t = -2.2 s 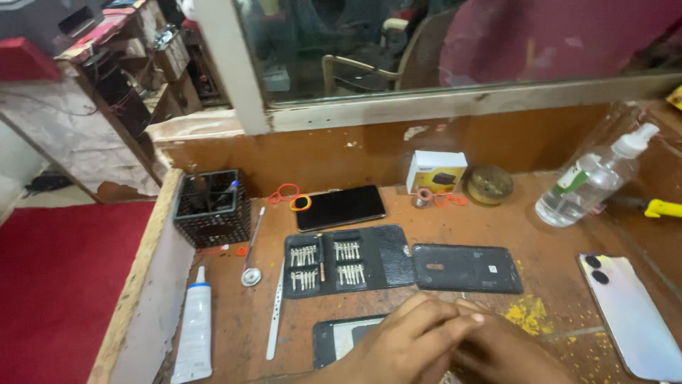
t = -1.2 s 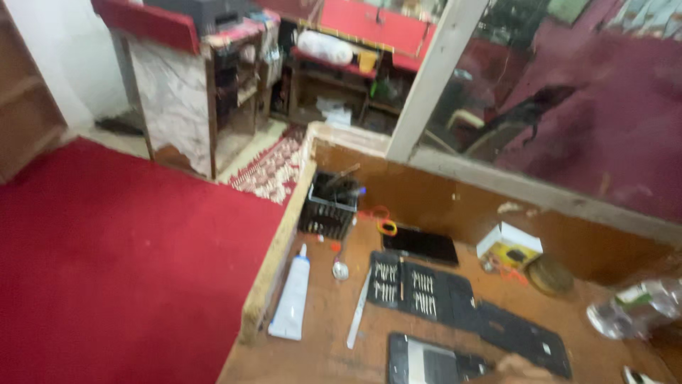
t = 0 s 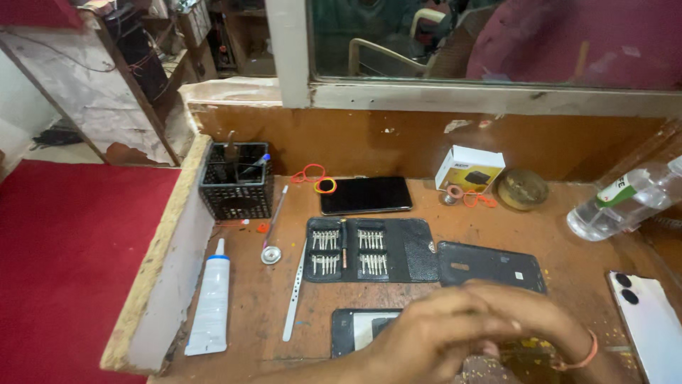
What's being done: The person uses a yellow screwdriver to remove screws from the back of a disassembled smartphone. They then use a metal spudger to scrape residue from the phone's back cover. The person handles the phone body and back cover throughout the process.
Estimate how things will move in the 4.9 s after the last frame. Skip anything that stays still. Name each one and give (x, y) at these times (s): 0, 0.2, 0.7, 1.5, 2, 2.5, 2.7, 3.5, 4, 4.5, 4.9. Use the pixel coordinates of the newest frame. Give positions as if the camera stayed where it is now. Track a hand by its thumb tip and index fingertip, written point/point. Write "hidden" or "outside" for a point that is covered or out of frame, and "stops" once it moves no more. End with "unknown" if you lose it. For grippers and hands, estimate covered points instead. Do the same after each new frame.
yellow screwdriver: hidden hidden hidden (327, 256) (335, 241) (342, 244) (343, 245) (353, 245) stops
left hand: (497, 350)/(514, 330) (482, 375)/(519, 346) (480, 357)/(515, 314) (324, 262)/(340, 248) (338, 256)/(340, 241) (341, 259)/(346, 245) (342, 261)/(346, 248) (351, 266)/(355, 248) (346, 268)/(356, 247) (348, 272)/(358, 252) (352, 272)/(361, 253)
right hand: (457, 330)/(447, 327) (464, 338)/(452, 332) (461, 350)/(434, 330) (508, 260)/(506, 247) (503, 230)/(499, 220) (546, 206)/(536, 196) (498, 213)/(488, 200) (479, 211)/(475, 203) (475, 205)/(471, 191) (473, 210)/(475, 194) (482, 199)/(480, 188)

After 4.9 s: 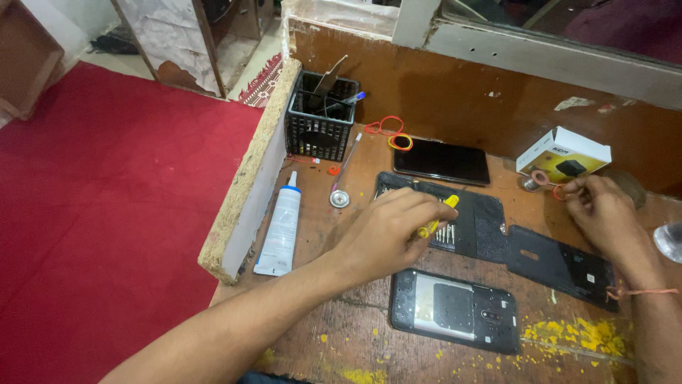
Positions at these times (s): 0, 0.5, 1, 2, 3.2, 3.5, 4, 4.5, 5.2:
yellow screwdriver: (442, 210) (442, 210) (442, 215) (431, 204) (458, 219) (469, 231) (480, 251) (499, 221) (478, 236)
left hand: (429, 235)/(448, 218) (427, 234)/(448, 217) (430, 235)/(447, 221) (431, 231)/(448, 214) (453, 270)/(468, 254) (457, 281)/(473, 266) (470, 304)/(470, 291) (440, 273)/(436, 266) (405, 290)/(401, 283)
right hand: (565, 193)/(565, 181) (564, 198)/(566, 182) (558, 198)/(565, 183) (517, 232)/(527, 218) (471, 262)/(482, 248) (471, 268)/(483, 251) (488, 257)/(455, 248) (499, 235)/(499, 208) (476, 269)/(462, 228)

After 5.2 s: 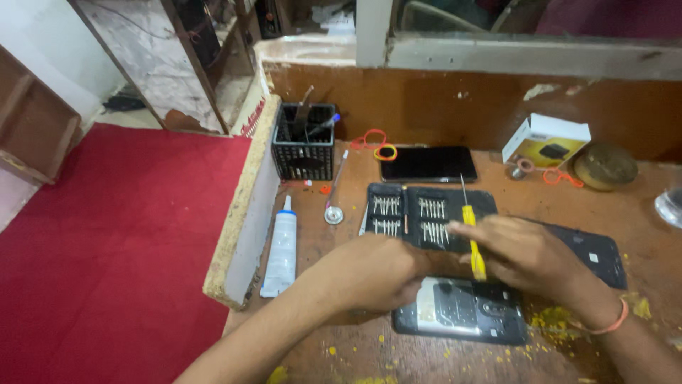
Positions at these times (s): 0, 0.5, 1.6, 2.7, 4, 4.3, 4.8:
yellow screwdriver: (471, 229) (488, 269) (459, 291) (459, 286) (496, 255) (487, 271) (391, 175)
left hand: (407, 292)/(403, 286) (405, 286)/(401, 283) (378, 276)/(380, 280) (397, 279)/(397, 276) (428, 257)/(438, 235) (469, 301)/(466, 212) (391, 187)/(391, 176)
right hand: (476, 262)/(453, 225) (472, 279)/(475, 254) (457, 305)/(467, 283) (461, 298)/(467, 279) (484, 279)/(466, 269) (489, 290)/(469, 273) (409, 281)/(400, 261)

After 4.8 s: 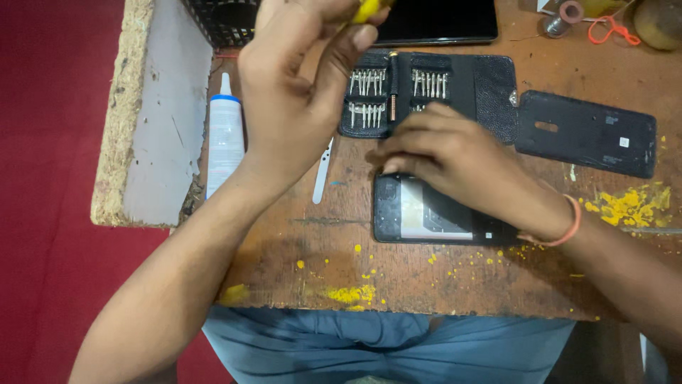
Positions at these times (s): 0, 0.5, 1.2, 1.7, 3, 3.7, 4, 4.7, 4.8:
yellow screwdriver: (365, 12) (389, 29) (395, 43) (397, 43) (398, 45) (392, 49) (388, 54) (373, 23) (386, 50)
left hand: (367, 36)/(365, 14) (387, 51)/(385, 17) (392, 63)/(387, 37) (395, 61)/(392, 38) (397, 61)/(394, 38) (390, 72)/(389, 43) (386, 73)/(387, 47) (382, 55)/outside (387, 73)/outside
right hand: (391, 176)/(379, 152) (381, 179)/(378, 167) (388, 185)/(384, 177) (388, 190)/(380, 177) (384, 182)/(381, 173) (380, 183)/(380, 174) (379, 181)/(379, 173) (385, 181)/(376, 175) (389, 181)/(378, 174)

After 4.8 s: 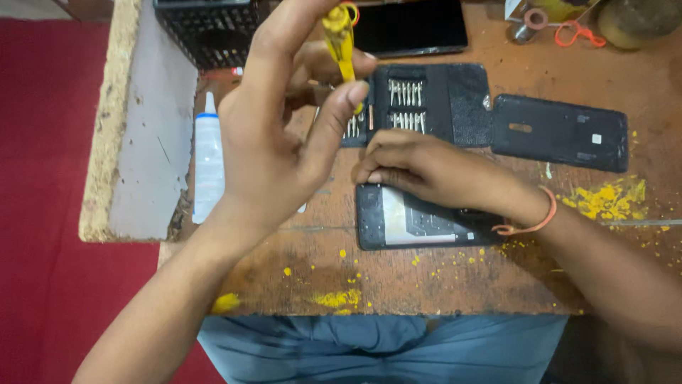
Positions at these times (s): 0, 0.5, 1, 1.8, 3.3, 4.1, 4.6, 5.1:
yellow screwdriver: (346, 66) (343, 162) (346, 166) (348, 168) (349, 171) (348, 171) (343, 157) (349, 155)
left hand: (352, 86)/(311, 12) (348, 173)/(333, 127) (352, 177)/(343, 138) (353, 177)/(345, 140) (354, 179)/(348, 144) (349, 178)/(347, 144) (353, 169)/(346, 121) (360, 164)/(365, 114)

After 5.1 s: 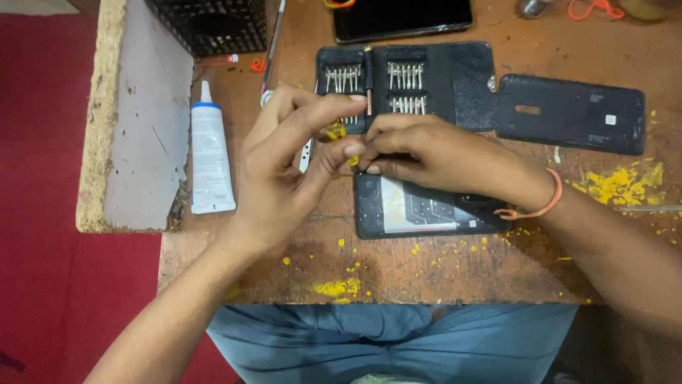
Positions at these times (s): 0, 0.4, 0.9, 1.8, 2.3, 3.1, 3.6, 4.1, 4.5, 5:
yellow screwdriver: (342, 141) (358, 138) (356, 143) (364, 149) (361, 143) (350, 151) (354, 146) (354, 146) (354, 145) (344, 131)
left hand: (354, 149)/(356, 96) (365, 137)/(379, 93) (351, 142)/(371, 106) (378, 150)/(393, 117) (358, 150)/(388, 118) (351, 164)/(352, 101) (347, 154)/(347, 102) (349, 154)/(344, 100) (350, 152)/(346, 98) (339, 135)/(330, 76)
right hand: (374, 174)/(360, 164) (369, 172)/(359, 161) (368, 173)/(358, 161) (374, 174)/(361, 156) (490, 45)/(486, 34) (599, 26)/(599, 14) (559, 11)/(560, 7) (579, 10)/(574, 8) (565, 11)/(569, 9) (571, 8)/(584, 5)

